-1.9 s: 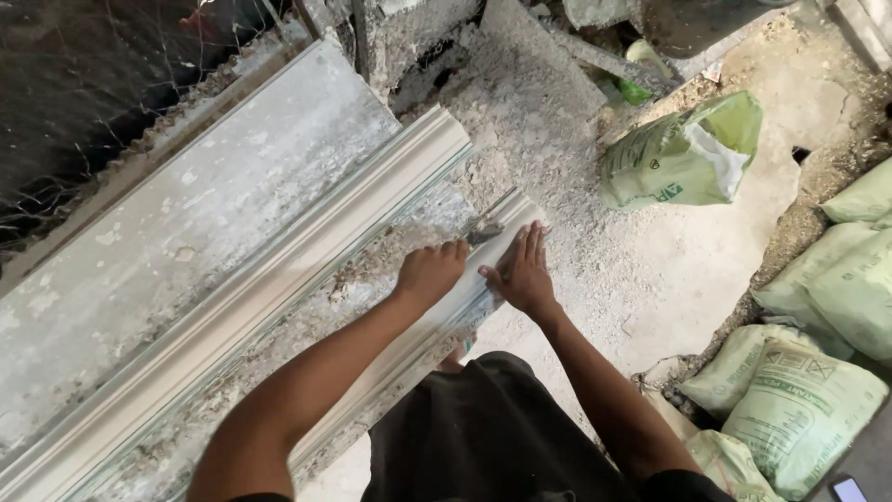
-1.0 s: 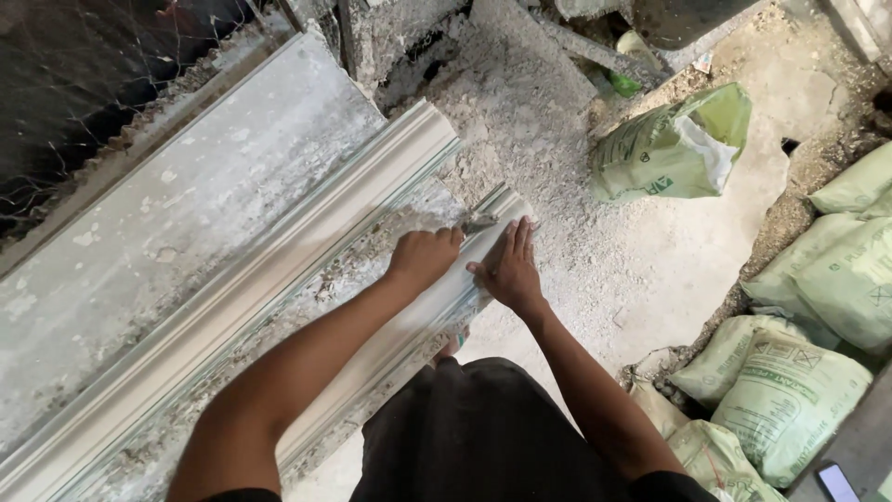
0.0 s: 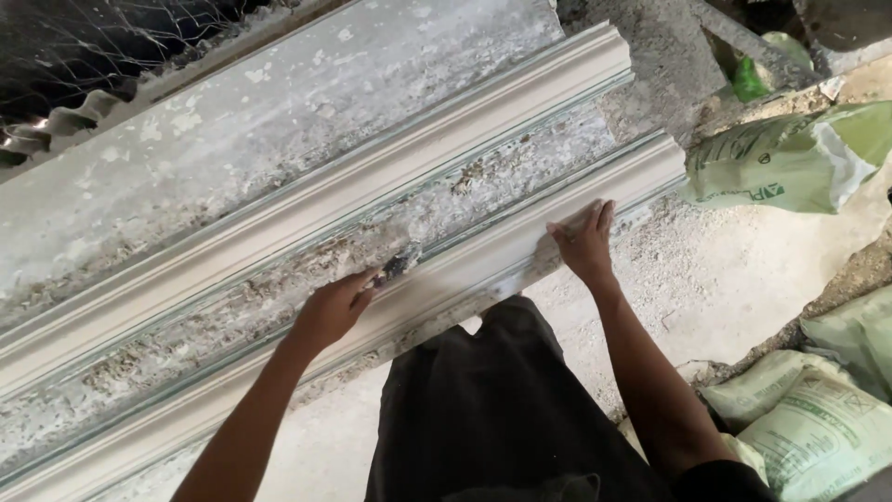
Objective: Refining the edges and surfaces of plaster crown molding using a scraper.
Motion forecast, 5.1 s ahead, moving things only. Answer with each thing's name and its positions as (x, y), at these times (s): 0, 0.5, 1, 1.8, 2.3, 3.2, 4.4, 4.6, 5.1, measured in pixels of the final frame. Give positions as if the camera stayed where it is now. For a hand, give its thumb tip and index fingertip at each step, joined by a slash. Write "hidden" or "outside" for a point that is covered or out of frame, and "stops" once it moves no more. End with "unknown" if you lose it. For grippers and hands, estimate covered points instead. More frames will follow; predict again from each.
metal scraper with dark handle: (392, 269) (362, 258) (379, 240) (398, 224) (401, 227) (448, 204) (563, 178) (594, 169) (599, 185)
left hand: (374, 295)/(380, 270) (343, 282)/(353, 252) (361, 257)/(368, 236) (382, 240)/(385, 220) (384, 241)/(389, 222) (440, 218)/(440, 198) (552, 192)/(543, 181) (584, 183)/(582, 171) (571, 198)/(580, 187)
right hand: (545, 228)/(599, 205) (515, 239)/(569, 216) (467, 242)/(510, 217) (456, 242)/(503, 215) (458, 249)/(505, 220) (459, 246)/(505, 219) (593, 216)/(608, 207) (594, 217)/(608, 211) (616, 216)/(623, 210)

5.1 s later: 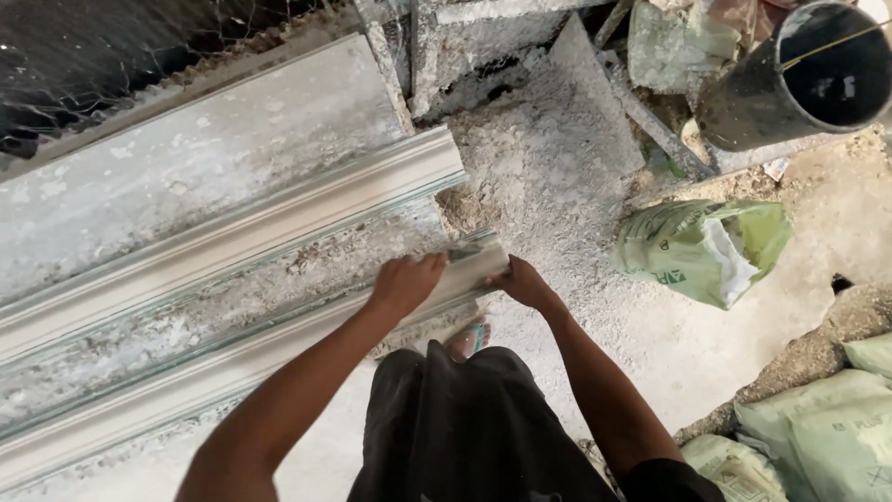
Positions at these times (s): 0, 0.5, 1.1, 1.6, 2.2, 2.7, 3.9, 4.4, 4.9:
metal scraper with dark handle: (457, 254) (495, 229) (292, 350) outside outside outside outside outside outside
left hand: (427, 267)/(438, 254) (468, 247)/(475, 233) (298, 390)/(293, 365) outside outside outside outside outside outside
right hand: (479, 283)/(495, 273) (485, 267)/(505, 261) (507, 227)/(530, 201) (117, 457)/(123, 441) outside outside outside outside outside

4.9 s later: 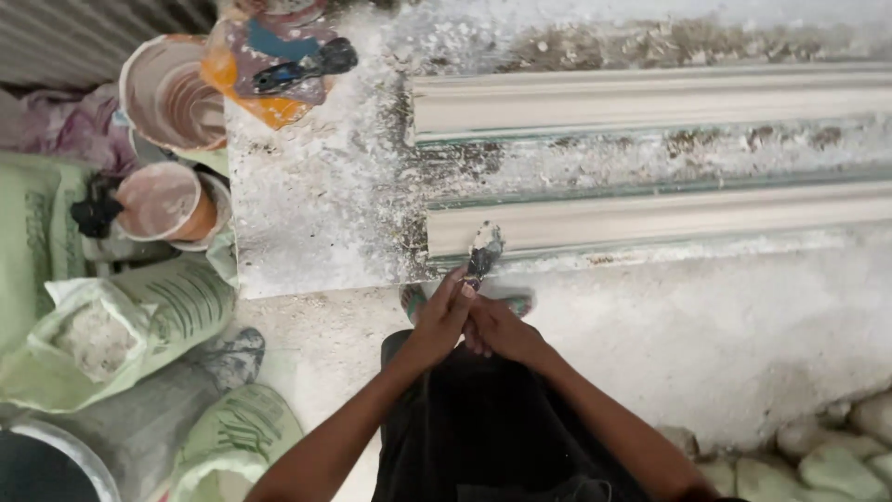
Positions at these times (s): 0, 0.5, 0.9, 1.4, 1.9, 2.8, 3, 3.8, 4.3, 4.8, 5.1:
metal scraper with dark handle: (479, 262) (477, 248) (473, 255) (472, 256) (509, 246) (522, 246) (535, 246) (542, 249) (557, 251) (589, 249) (566, 250)
left hand: (472, 292)/(469, 266) (463, 258)/(465, 243) (439, 267)/(452, 256) (445, 266)/(448, 258) (487, 255)/(491, 246) (501, 251)/(502, 247) (518, 245)/(518, 245) (520, 257)/(526, 248) (529, 259)/(537, 251) (567, 260)/(573, 248) (544, 258)/(549, 246)
right hand: (469, 300)/(463, 327) (605, 263)/(632, 263) (627, 241)/(681, 236) (621, 247)/(667, 240) (619, 245)/(665, 242) (616, 246)/(665, 241) (619, 247)/(665, 244) (617, 253)/(655, 250) (620, 255)/(658, 251) stops

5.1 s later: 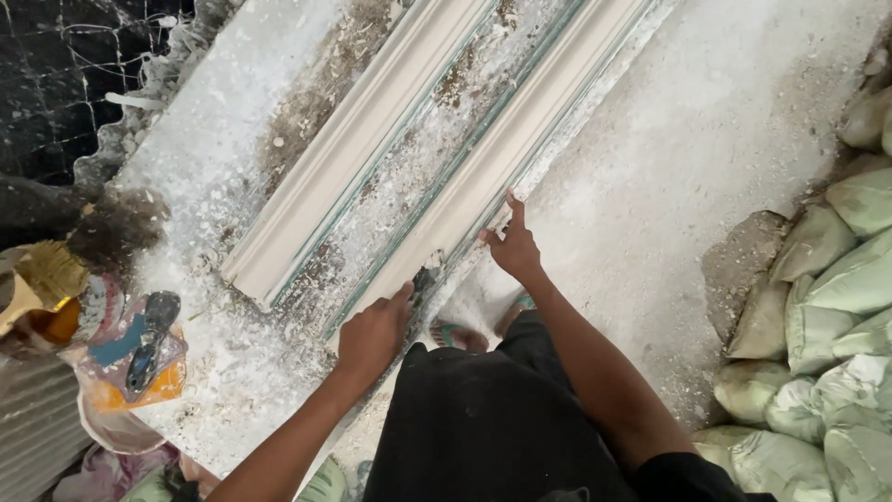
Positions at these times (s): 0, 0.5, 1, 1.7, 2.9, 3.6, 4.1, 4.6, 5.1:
metal scraper with dark handle: (421, 282) (451, 232) (557, 132) (599, 75) outside outside outside outside outside
left hand: (406, 310)/(408, 288) (437, 260)/(438, 243) (544, 157)/(542, 142) (583, 94)/(575, 83) outside outside outside outside outside
right hand: (479, 232)/(509, 194) (482, 222)/(533, 180) (600, 124)/(634, 89) (612, 93)/(656, 68) outside outside outside outside outside

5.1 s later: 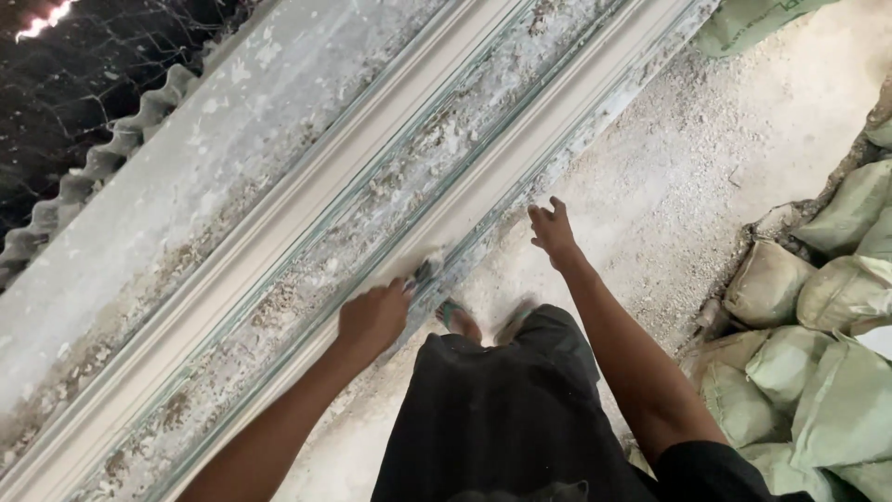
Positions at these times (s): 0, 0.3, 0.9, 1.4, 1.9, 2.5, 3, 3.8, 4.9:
metal scraper with dark handle: (422, 275) (467, 246) (541, 200) (626, 113) (591, 148) (638, 77) (610, 125) (628, 113) (640, 105)
left hand: (406, 304)/(398, 289) (457, 263)/(441, 255) (527, 236)/(532, 207) (609, 138)/(611, 125) (575, 173)/(579, 160) (623, 100)/(623, 94) (611, 144)/(595, 136) (624, 132)/(608, 125) (630, 116)/(614, 120)
right hand: (530, 204)/(554, 201) (539, 191)/(565, 187) (654, 81)/(668, 81) (637, 91)/(671, 86) (611, 120)/(642, 115) (625, 129)/(626, 114) (687, 43)/(696, 27) (670, 70)/(685, 51) (667, 79)/(677, 62)

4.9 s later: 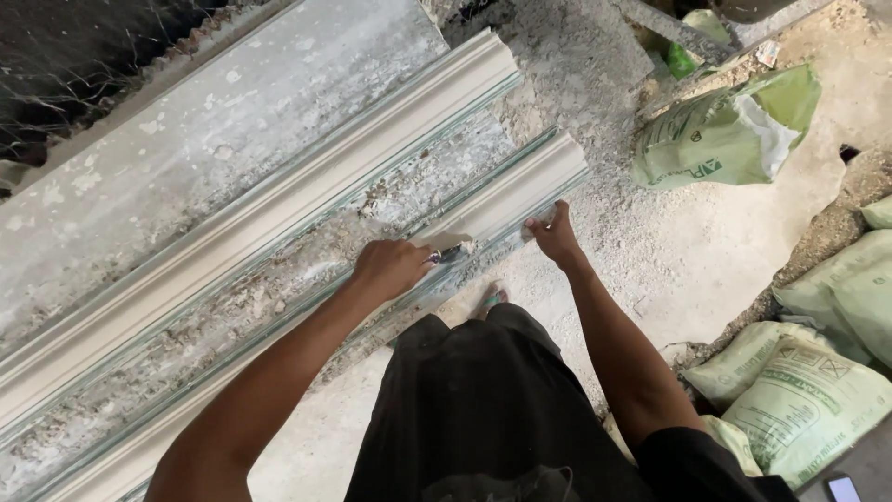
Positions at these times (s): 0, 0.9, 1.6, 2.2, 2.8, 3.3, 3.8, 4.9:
left hand: (426, 266)/(422, 257) (435, 264)/(427, 264) (434, 261)/(428, 259) (426, 276)/(419, 271) (438, 257)/(431, 255) (425, 260)/(426, 249) (432, 293)/(423, 277) (441, 286)/(446, 266)
right hand: (526, 219)/(551, 202) (524, 218)/(549, 205) (523, 221)/(545, 207) (516, 224)/(539, 211) (519, 221)/(540, 207) (517, 226)/(539, 210) (516, 226)/(537, 212) (514, 235)/(533, 220)

